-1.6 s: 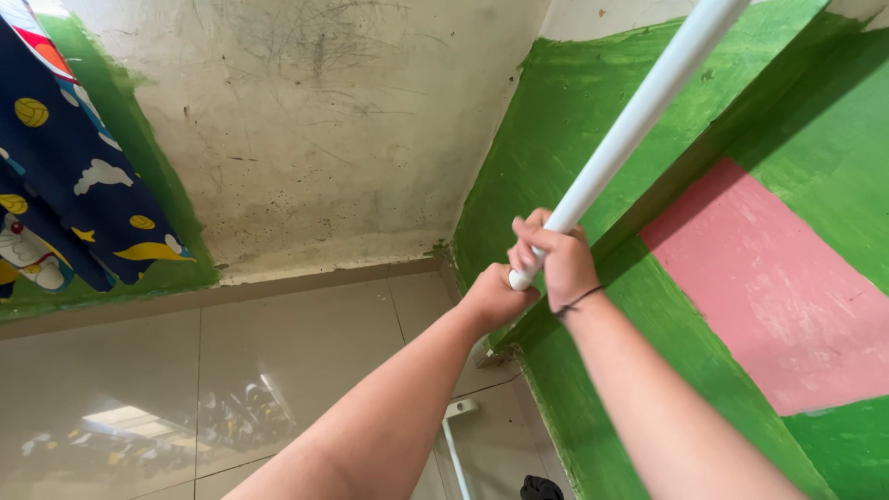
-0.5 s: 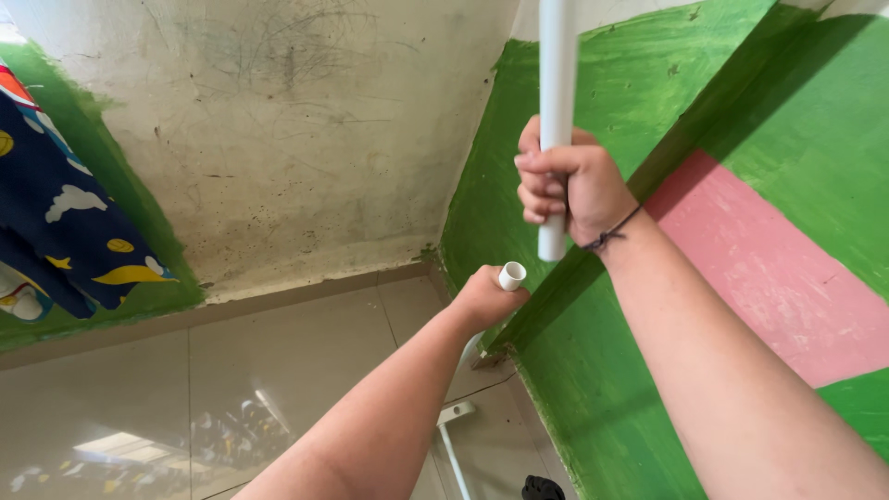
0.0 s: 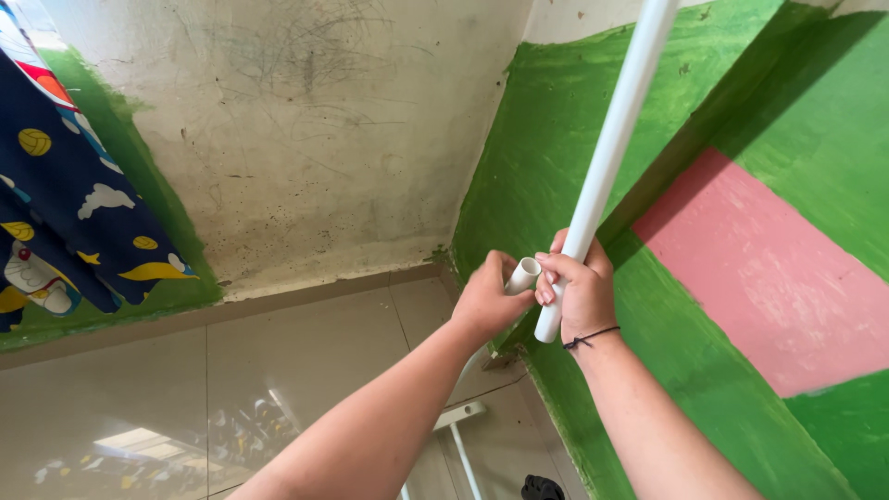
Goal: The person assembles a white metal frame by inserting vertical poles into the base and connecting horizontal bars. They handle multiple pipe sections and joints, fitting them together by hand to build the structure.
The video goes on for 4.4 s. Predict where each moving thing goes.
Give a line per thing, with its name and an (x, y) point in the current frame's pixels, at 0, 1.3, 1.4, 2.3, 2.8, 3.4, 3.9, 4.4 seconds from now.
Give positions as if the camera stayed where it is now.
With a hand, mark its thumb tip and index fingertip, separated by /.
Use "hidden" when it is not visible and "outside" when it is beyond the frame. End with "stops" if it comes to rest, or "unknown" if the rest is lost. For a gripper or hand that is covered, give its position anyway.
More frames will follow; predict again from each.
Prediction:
long white metal pole: (611, 146) (844, 465) outside outside outside outside outside outside
short white plastic pipe connector: (524, 275) (514, 299) (514, 299) hidden hidden hidden hidden hidden
left hand: (534, 296)/(510, 264) outside outside outside outside outside outside outside
right hand: (544, 257)/(557, 249) outside outside outside outside unknown

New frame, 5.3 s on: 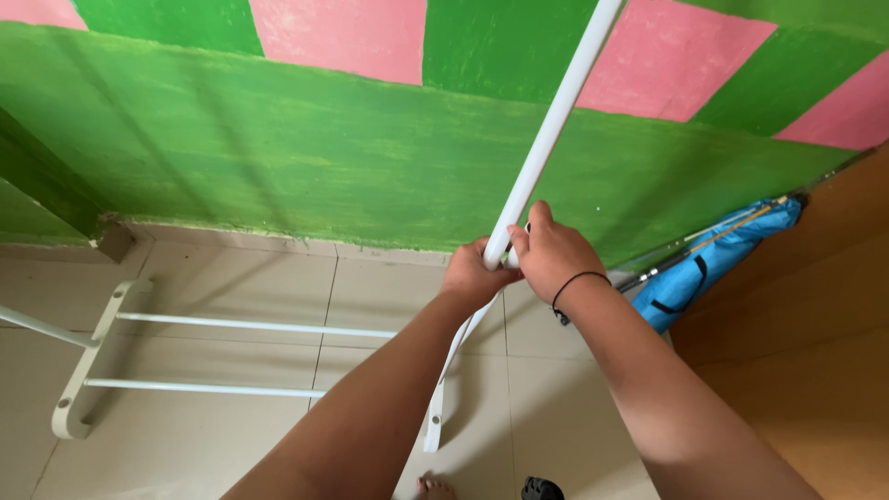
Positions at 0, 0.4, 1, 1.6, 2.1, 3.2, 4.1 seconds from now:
long white metal pole: (520, 201) (501, 219) (511, 184) (530, 176) (496, 185) (522, 177) (512, 173)
short white plastic pipe connector: (518, 247) (514, 247) (522, 229) (524, 230) (526, 225) (530, 228) (524, 217)
left hand: (523, 273)/(507, 255) (523, 273)/(506, 256) (515, 264)/(504, 251) (524, 264)/(504, 254) (519, 261)/(502, 246) (521, 263)/(507, 253) (512, 255)/(499, 247)
right hand: (513, 225)/(538, 230) (511, 227)/(537, 229) (504, 212)/(519, 204) (516, 178)/(529, 196) (519, 182)/(532, 185) (519, 168)/(521, 197) (519, 190)/(520, 172)

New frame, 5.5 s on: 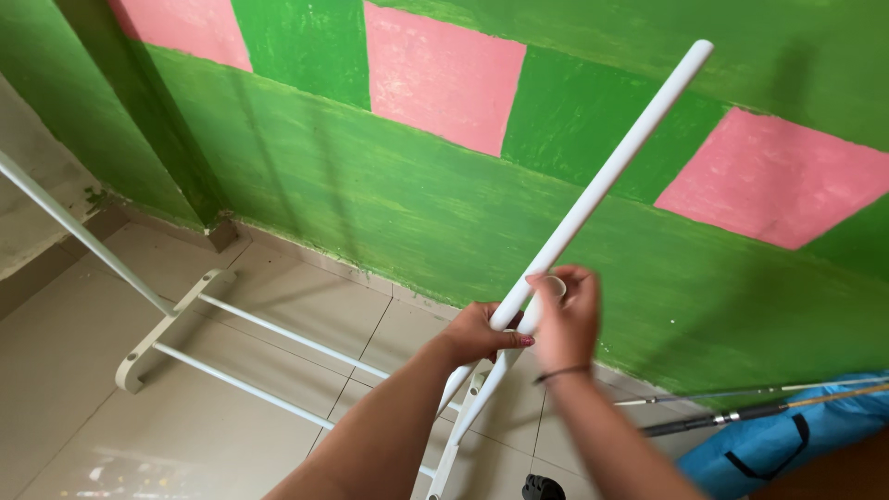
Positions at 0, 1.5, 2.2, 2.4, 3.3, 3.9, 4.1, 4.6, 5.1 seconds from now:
long white metal pole: (546, 260) (546, 259) (546, 232) (468, 201) outside outside outside outside outside
short white plastic pipe connector: (542, 303) (554, 290) (512, 245) (456, 236) (112, 335) (14, 258) (11, 213) (23, 134) outside
left hand: (527, 344)/(520, 333) (525, 343)/(522, 331) (516, 324)/(510, 305) (466, 299)/(452, 279) (2, 390)/(33, 375) outside outside outside outside
right hand: (541, 276)/(555, 277) (540, 281)/(553, 271) (501, 240)/(504, 221) (445, 227)/(448, 210) (83, 326)/(89, 312) outside outside outside/(9, 140) outside

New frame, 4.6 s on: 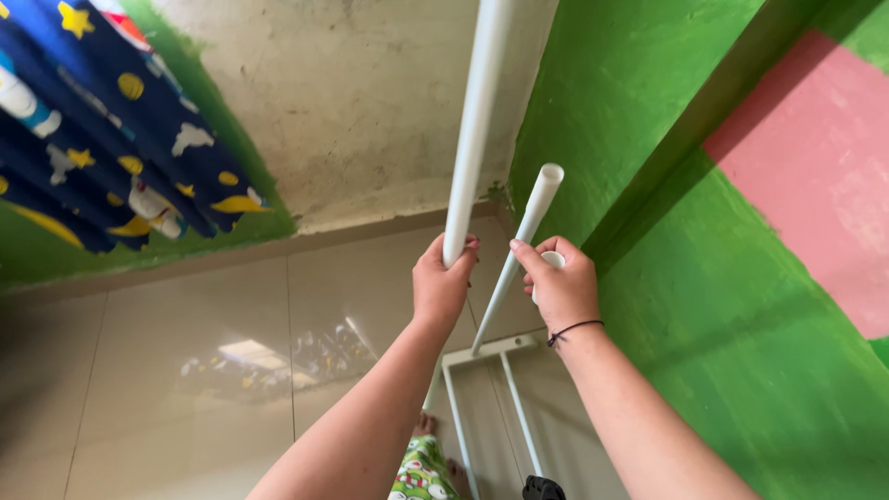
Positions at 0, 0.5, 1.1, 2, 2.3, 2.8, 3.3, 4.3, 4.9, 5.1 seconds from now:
long white metal pole: (461, 201) (497, 171) (491, 185) (480, 173) (493, 179) (555, 172) (547, 170) (560, 178) stops
short white plastic pipe connector: (547, 272) (553, 230) (527, 262) (498, 226) (510, 234) hidden hidden hidden hidden hidden
short white plastic pipe connector: (545, 190) (545, 190) (545, 190) (546, 195) (538, 202) (519, 217) (519, 211) (525, 213) (523, 202) (524, 204)
left hand: (474, 244)/(472, 238) (500, 229)/(508, 201) (498, 237)/(506, 227) (518, 232)/(502, 211) (525, 251)/(521, 223) (536, 266)/(524, 250) (534, 262)/(524, 244) (535, 268)/(525, 251) (531, 261)/(522, 248) (536, 268)/(522, 246)
right hand: (515, 246)/(530, 265) (529, 209)/(551, 185) (552, 239)/(549, 252) (530, 200)/(547, 188) (547, 177)/(540, 192) (549, 165)/(541, 204) (522, 202)/(541, 200) (545, 182)/(535, 209) (553, 186)/(553, 185) (527, 174)/(534, 194)

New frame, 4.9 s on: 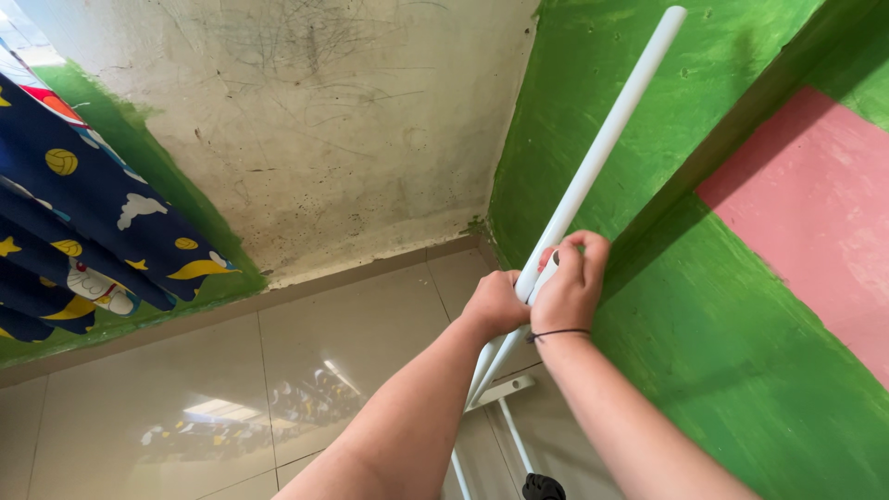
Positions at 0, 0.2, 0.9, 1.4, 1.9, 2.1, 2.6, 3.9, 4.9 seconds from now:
long white metal pole: (558, 225) (563, 223) (564, 225) (564, 226) (572, 226) (558, 216) (530, 221) outside outside
short white plastic pipe connector: (546, 275) (550, 280) (554, 280) (562, 271) (556, 269) (576, 233) (591, 237) outside outside
left hand: (543, 316)/(529, 300) (549, 323)/(530, 298) (553, 325)/(533, 298) (550, 324)/(529, 298) (549, 330)/(533, 306) (548, 320)/(526, 297) (529, 286)/(512, 282) outside outside
right hand: (567, 248)/(566, 246) (541, 239)/(549, 258) (549, 241)/(550, 257) (549, 229)/(557, 259) (538, 266)/(556, 272) (571, 207)/(580, 215) (589, 226)/(595, 206) outside outside

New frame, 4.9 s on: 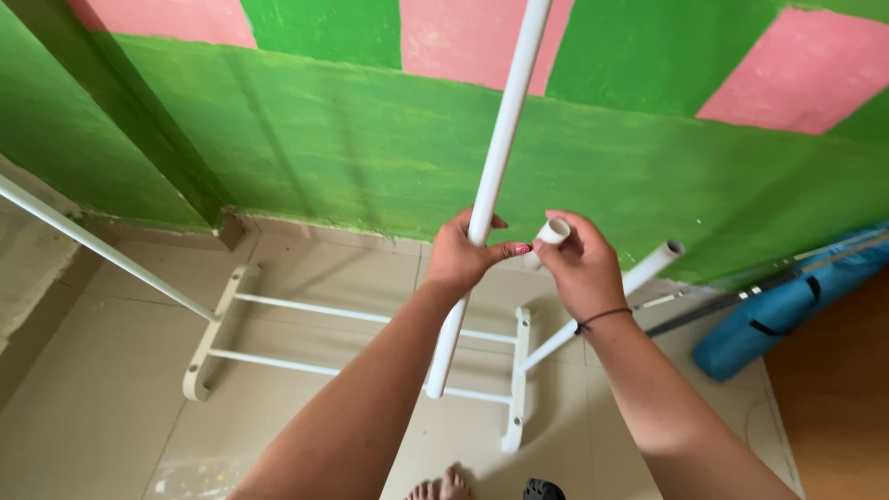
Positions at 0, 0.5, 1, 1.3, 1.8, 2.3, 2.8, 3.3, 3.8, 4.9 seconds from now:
long white metal pole: (486, 201) (533, 235) (594, 249) (599, 245) (605, 242) (608, 244) (607, 246) (602, 248) (619, 244) (572, 242)
short white plastic pipe connector: (546, 242) (657, 239) (697, 224) (669, 240) (670, 224) (669, 223) (668, 217) (664, 231) (668, 237) hidden
left hand: (526, 250)/(498, 231) (548, 269)/(548, 249) (624, 262)/(609, 231) (630, 271)/(610, 240) (641, 253)/(622, 230) (642, 254)/(620, 228) (641, 259)/(622, 229) (637, 251)/(622, 236) (664, 229)/(631, 240) (597, 244)/(597, 213)
right hand: (538, 244)/(548, 216) (646, 234)/(663, 203) (682, 223)/(692, 193) (652, 235)/(659, 208) (647, 223)/(657, 191) (647, 227)/(656, 193) (658, 216)/(665, 187) (640, 238)/(645, 211) (645, 246)/(651, 226) (653, 241)/(660, 200)

